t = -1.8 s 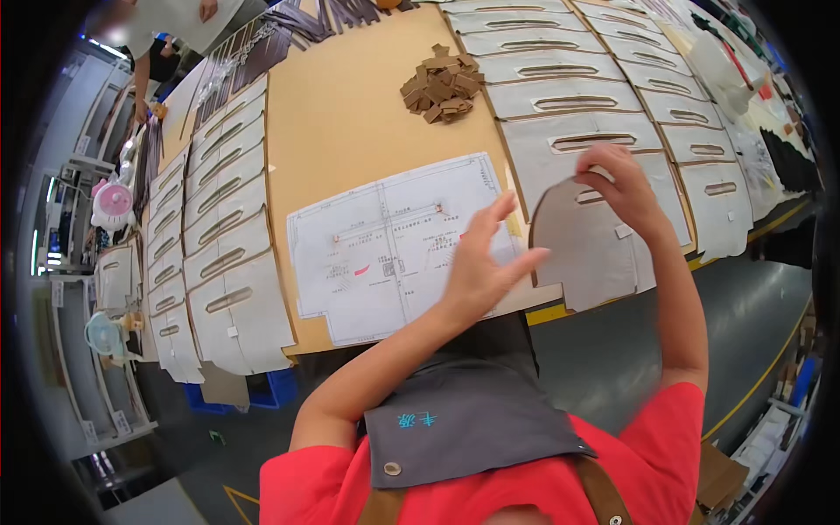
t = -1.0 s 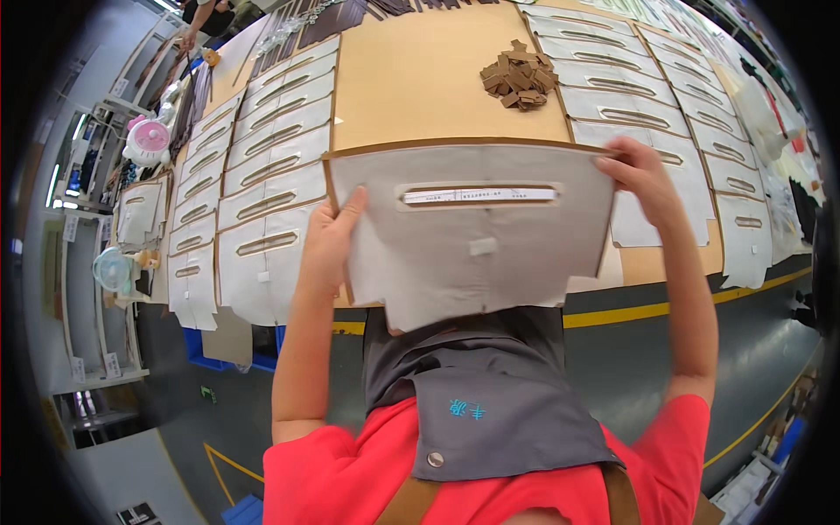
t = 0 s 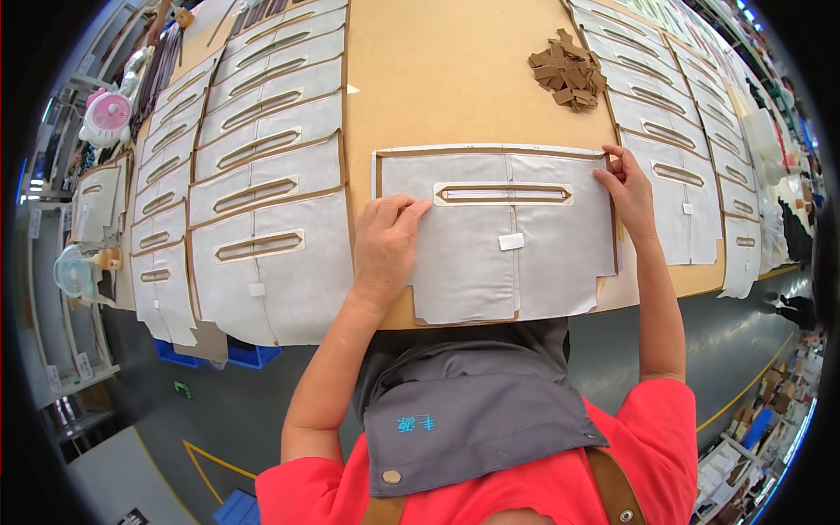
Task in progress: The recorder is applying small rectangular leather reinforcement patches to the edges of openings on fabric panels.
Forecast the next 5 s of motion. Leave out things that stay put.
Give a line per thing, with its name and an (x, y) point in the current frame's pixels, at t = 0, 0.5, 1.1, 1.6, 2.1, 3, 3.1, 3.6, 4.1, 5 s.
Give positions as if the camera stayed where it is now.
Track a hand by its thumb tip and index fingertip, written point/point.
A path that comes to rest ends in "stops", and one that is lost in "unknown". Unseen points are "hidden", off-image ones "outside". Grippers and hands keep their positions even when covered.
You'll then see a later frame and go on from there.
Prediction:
grey slotted fabric panel: (508, 232) (509, 232) (509, 230) (497, 217) stops
handful of brown leather patches: hidden hidden hidden (569, 77) (569, 84) (574, 83) (554, 130) (523, 177) (522, 226) hidden
small brown leather patch: hidden hidden hidden hidden hidden hidden hidden (606, 127) (581, 212) (601, 198)
left hand: (417, 218)/(425, 203) (412, 224)/(425, 205) (403, 230)/(420, 206) (405, 229)/(414, 207) (405, 230)/(417, 205) (533, 74)/(545, 86) (535, 93)/(559, 101) (519, 135)/(531, 137) (565, 222)/(560, 218) (545, 240)/(561, 225)
right hand: (598, 171)/(603, 151) (592, 220)/(593, 202) (588, 222)/(584, 202) (563, 87)/(581, 65) (575, 89)/(583, 82) (577, 90)/(578, 85) (560, 123)/(560, 117) (602, 130)/(610, 126) (589, 229)/(590, 224) (606, 194)/(600, 190)

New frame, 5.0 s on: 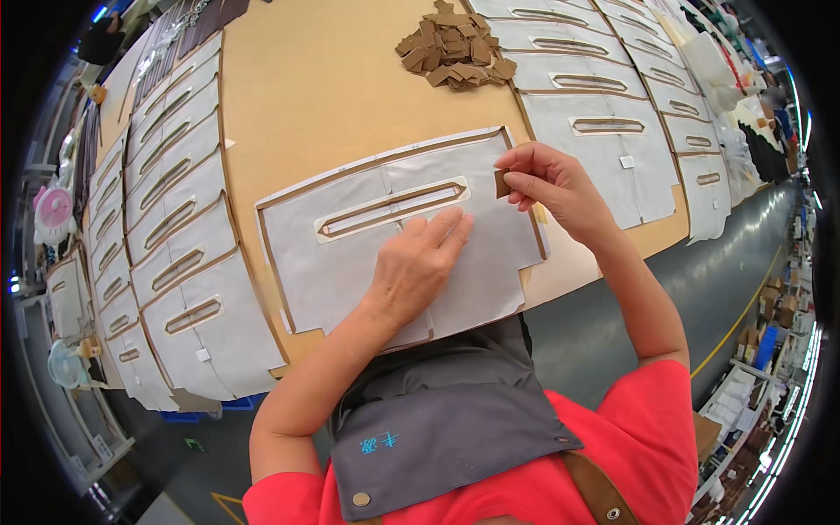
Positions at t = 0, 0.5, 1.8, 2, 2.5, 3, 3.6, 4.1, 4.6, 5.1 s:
handful of brown leather patches: hidden hidden hidden hidden hidden (432, 170) (383, 203) (378, 283) (386, 296) (347, 342)
small brown leather patch: (503, 182) (467, 192) stops
left hand: (453, 242)/(467, 222) (452, 246)/(465, 223) (452, 251)/(468, 224) (452, 251)/(468, 224) (450, 248)/(468, 223) (458, 174)/(438, 167) (367, 153)/(403, 170) (365, 243)/(396, 228) (376, 261)/(396, 245) (390, 326)/(383, 312)
right hand: (510, 176)/(504, 172) (474, 176)/(484, 184) (473, 176)/(481, 184) (473, 176)/(483, 184) (472, 178)/(488, 184) (473, 237)/(464, 195) (486, 225)/(480, 199) (401, 290)/(387, 268) (416, 308)/(411, 306) (408, 312)/(412, 303)

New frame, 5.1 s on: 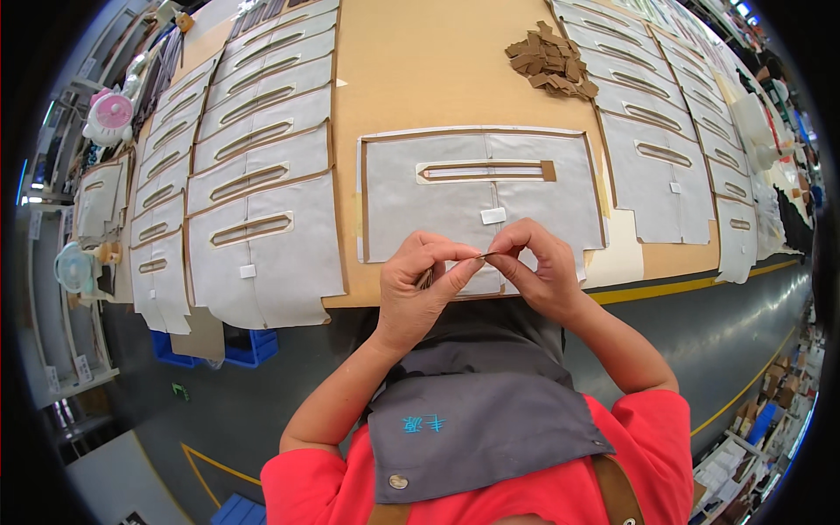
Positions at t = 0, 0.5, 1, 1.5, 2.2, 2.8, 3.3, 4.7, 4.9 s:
handful of brown leather patches: (425, 277) (363, 198) (373, 178) (372, 180) (374, 183) (377, 185) (383, 173) hidden hidden
small brown leather patch: (482, 256) (407, 191) (416, 185) (414, 188) (413, 186) (416, 181) (418, 180) stops
left hand: (472, 269)/(471, 251) (399, 189)/(396, 192) (407, 182)/(403, 186) (404, 184)/(399, 190) (403, 183)/(398, 187) (406, 183)/(399, 186) (414, 175)/(398, 179) (420, 205)/(420, 168) (419, 201)/(421, 166)
right hand: (490, 260)/(498, 250) (454, 236)/(444, 200) (453, 243)/(443, 207) (453, 244)/(444, 207) (452, 244)/(441, 205) (435, 248)/(420, 190) (433, 242)/(427, 190) (584, 168)/(590, 145) (583, 148)/(590, 133)

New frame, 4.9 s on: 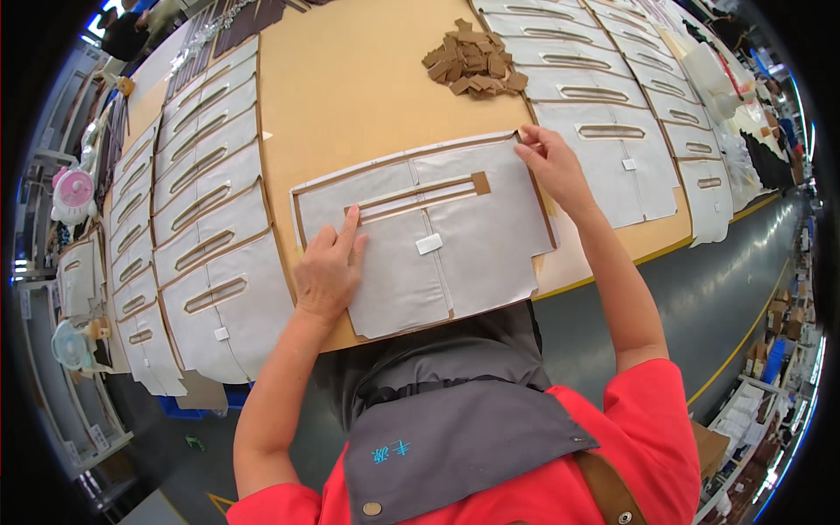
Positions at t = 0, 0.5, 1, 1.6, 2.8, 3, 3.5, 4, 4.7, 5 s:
grey slotted fabric panel: (427, 232) (433, 212) (338, 92) (342, 84) stops
grey slotted fabric panel: (622, 159) (622, 159) (622, 159) (622, 159) (442, 231) (434, 230) (439, 238) (432, 243) (428, 240) (434, 235)
small brown leather patch: (480, 182) (508, 160) (385, 46) stops
small brown leather patch: (352, 214) (343, 196) (279, 81) (292, 77) stops
left hand: (362, 238)/(356, 204) (312, 221)/(287, 204) (245, 114)/(236, 131) (253, 139)/(249, 140) (320, 230)/(319, 247) (323, 235)/(309, 243) (349, 235)/(348, 223) (343, 241)/(347, 227) (340, 243)/(343, 227) (342, 234)/(339, 224)
right hand: (520, 146)/(528, 127) (553, 141)/(551, 131) (418, 26)/(425, 34) (539, 93)/(541, 88) (543, 148)/(542, 145) (521, 147)/(520, 143) (533, 159)/(531, 140) (527, 163)/(530, 142) (514, 196)/(502, 185) (519, 197)/(506, 185)

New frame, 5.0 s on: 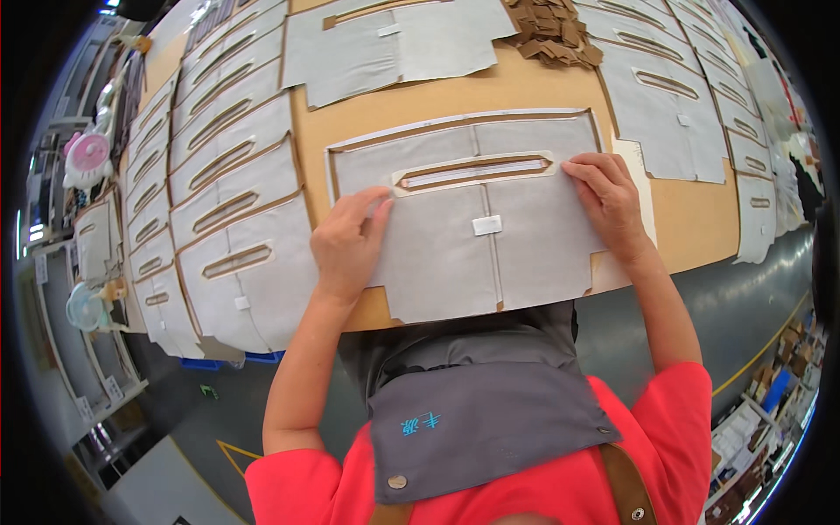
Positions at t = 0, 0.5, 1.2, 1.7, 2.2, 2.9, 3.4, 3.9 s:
handful of brown leather patches: hidden (391, 240) (464, 255) (472, 237) (492, 223) (520, 243) (531, 243) (533, 243)
small brown leather patch: hidden hidden hidden (521, 208) (546, 202) (583, 187) (550, 168) (545, 170)
left hand: (380, 202)/(377, 190) (369, 193)/(402, 188) (459, 208)/(487, 197) (514, 228)/(510, 219) (540, 221)/(536, 217) (539, 227)/(540, 215) (529, 223)/(544, 204) (526, 226)/(541, 204)
right hand: (580, 182)/(570, 167) (563, 194)/(564, 177) (486, 270)/(481, 253) (538, 219)/(529, 212) (562, 194)/(555, 193) (586, 179)/(584, 180) (557, 152)/(563, 165) (549, 153)/(559, 166)

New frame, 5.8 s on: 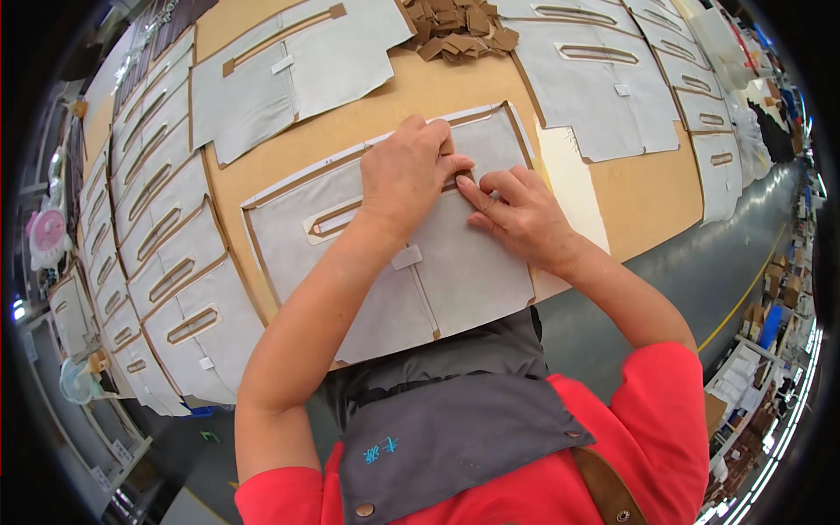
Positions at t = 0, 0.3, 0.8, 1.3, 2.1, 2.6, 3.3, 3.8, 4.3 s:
handful of brown leather patches: hidden (391, 189) (384, 284) (338, 305) (268, 253) (270, 241) (274, 240) stops
small brown leather patch: hidden hidden (391, 292) (404, 311) (314, 239) (317, 233) stops
left hand: (466, 161)/(440, 159) (411, 145)/(414, 157) (374, 244)/(405, 221) (359, 283)/(384, 280) (303, 241)/(304, 243) (308, 235)/(307, 239) stops
right hand: (476, 220)/(461, 186) (494, 219)/(487, 195) (409, 300)/(406, 282) (433, 302)/(430, 302) (387, 283)/(359, 250) (388, 289)/(354, 255) (384, 287)/(355, 253) (362, 294)/(334, 247) (360, 291)/(331, 242)

